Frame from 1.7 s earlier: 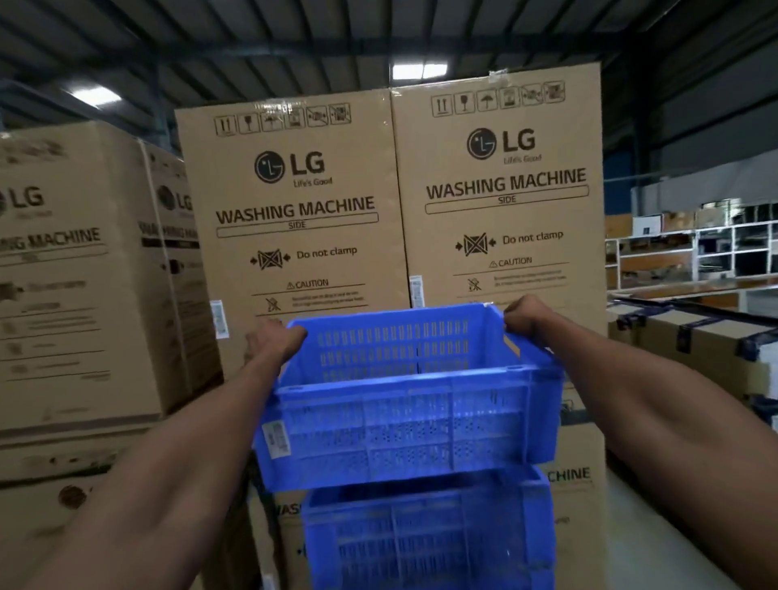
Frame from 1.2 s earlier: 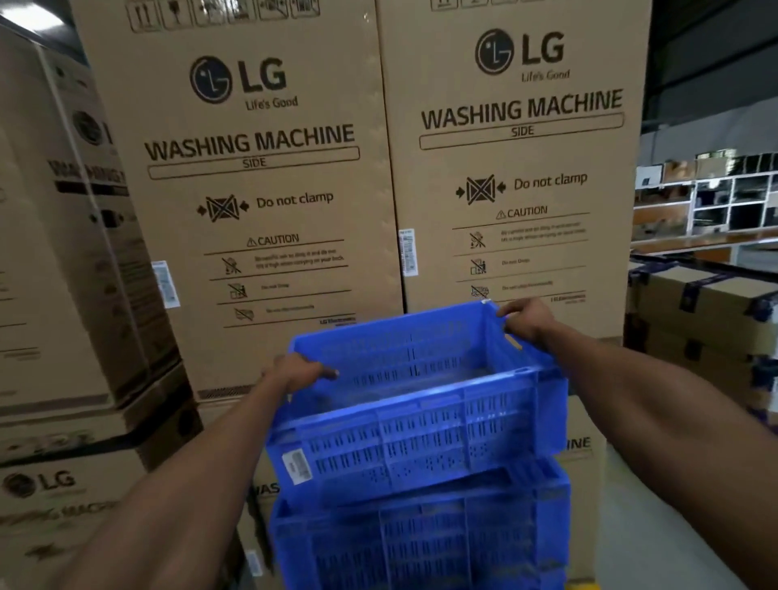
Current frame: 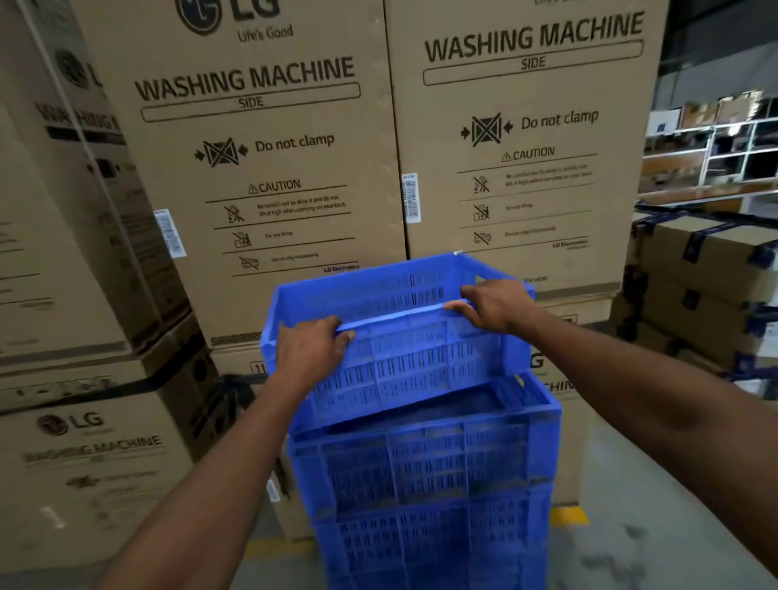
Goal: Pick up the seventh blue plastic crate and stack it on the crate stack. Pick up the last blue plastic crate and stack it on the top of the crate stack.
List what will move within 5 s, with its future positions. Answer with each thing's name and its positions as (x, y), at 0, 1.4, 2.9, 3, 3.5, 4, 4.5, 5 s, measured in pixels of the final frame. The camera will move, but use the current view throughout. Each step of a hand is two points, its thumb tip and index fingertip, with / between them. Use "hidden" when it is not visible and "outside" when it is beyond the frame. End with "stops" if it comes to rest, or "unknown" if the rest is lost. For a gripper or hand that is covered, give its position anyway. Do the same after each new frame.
blue plastic crate with white label: (399, 341) (411, 347) (405, 361) (405, 359) (414, 361) (414, 363) (415, 359) (387, 370)
left hand: (350, 331)/(336, 332) (381, 338)/(357, 335) (407, 343)/(388, 342) (401, 342)/(383, 338) (436, 365)/(401, 323) (422, 373)/(395, 328) (429, 367)/(395, 327) (451, 389)/(443, 388)
right hand: (450, 304)/(477, 306) (462, 320)/(497, 326) (455, 329)/(495, 341) (450, 325)/(486, 340) (468, 325)/(482, 312) (469, 330)/(487, 326) (460, 335)/(486, 328) (481, 386)/(500, 370)

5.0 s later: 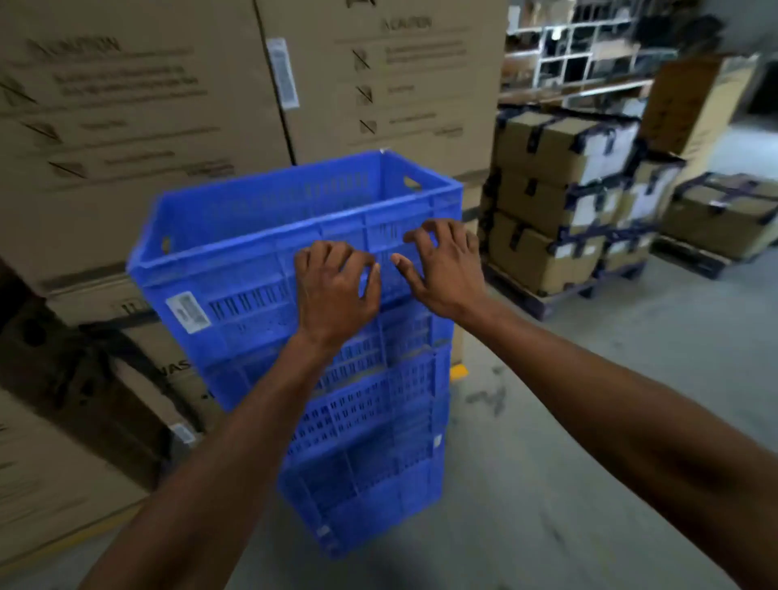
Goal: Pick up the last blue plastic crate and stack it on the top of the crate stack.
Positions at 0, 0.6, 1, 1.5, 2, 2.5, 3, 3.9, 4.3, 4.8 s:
left hand: (373, 263)/(364, 266) outside outside outside unknown
right hand: (398, 258)/(411, 243) outside outside unknown

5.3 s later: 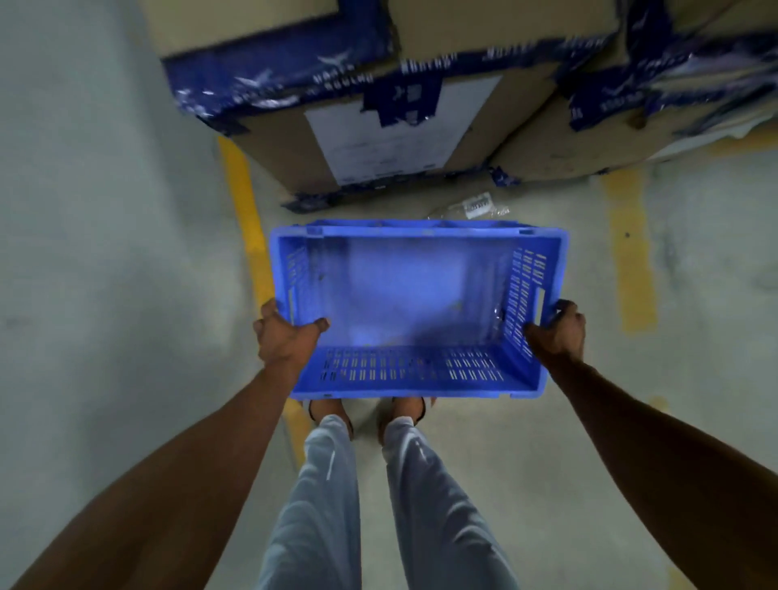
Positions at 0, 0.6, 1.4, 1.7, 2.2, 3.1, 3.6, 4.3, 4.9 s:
blue plastic crate: (416, 310) (318, 430) outside hidden outside hidden hidden hidden hidden
left hand: (330, 319)/(282, 311) outside unknown
right hand: (525, 328)/(552, 316) (541, 497)/(583, 408) unknown

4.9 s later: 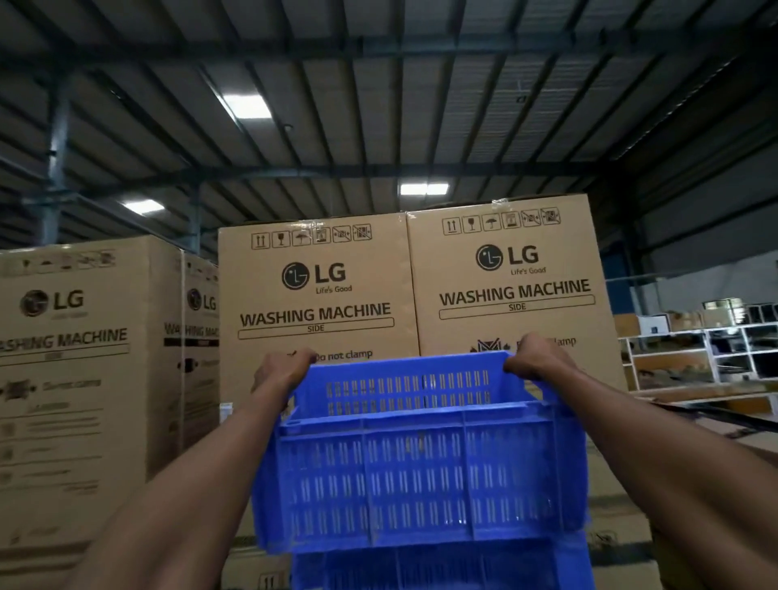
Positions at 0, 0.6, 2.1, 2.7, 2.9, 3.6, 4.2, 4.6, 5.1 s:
blue plastic crate: (419, 453) (427, 469) (428, 468) (420, 473) (427, 471) (427, 473) (422, 463) (421, 466) (424, 474)
left hand: (313, 355)/(304, 376) (348, 388)/(336, 399) (410, 421)/(384, 425) (429, 421)/(391, 445) (413, 421)/(376, 438) (440, 430)/(400, 422) (418, 432)/(393, 419) (426, 431)/(393, 425) (430, 421)/(406, 426)
right hand: (511, 367)/(521, 368) (489, 398)/(499, 396) (491, 397)/(503, 407) (490, 401)/(501, 408) (488, 406)/(510, 413) (489, 405)/(514, 411) (478, 409)/(503, 415) (476, 411)/(506, 418) (484, 410)/(516, 420)

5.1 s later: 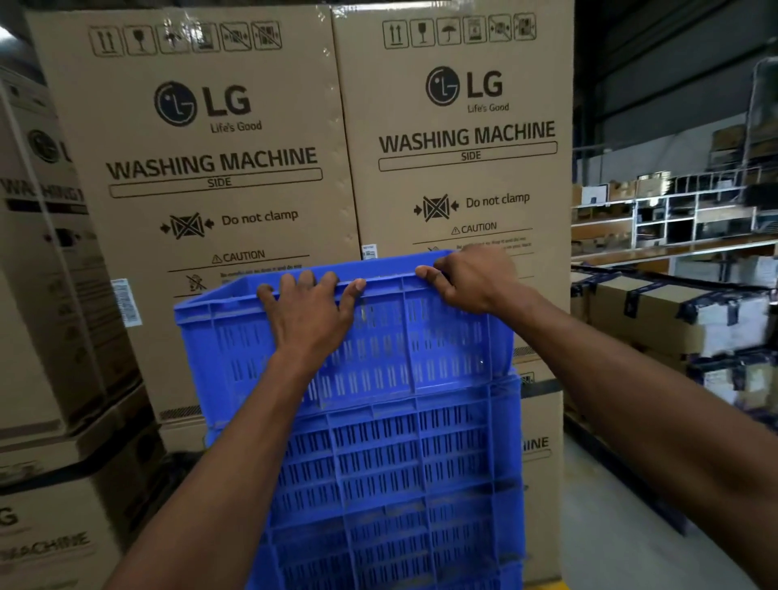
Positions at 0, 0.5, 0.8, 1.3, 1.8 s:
blue plastic crate: (350, 341) (362, 335) (352, 341) (365, 336) (359, 336)
left hand: (356, 283)/(330, 291) (397, 315)/(358, 267) (377, 389)/(339, 331) (313, 256)/(289, 250) (337, 283)/(290, 293)
right hand: (421, 267)/(458, 278) (439, 270)/(454, 265) (412, 356)/(434, 306) (395, 271)/(434, 265) (381, 271)/(424, 282)

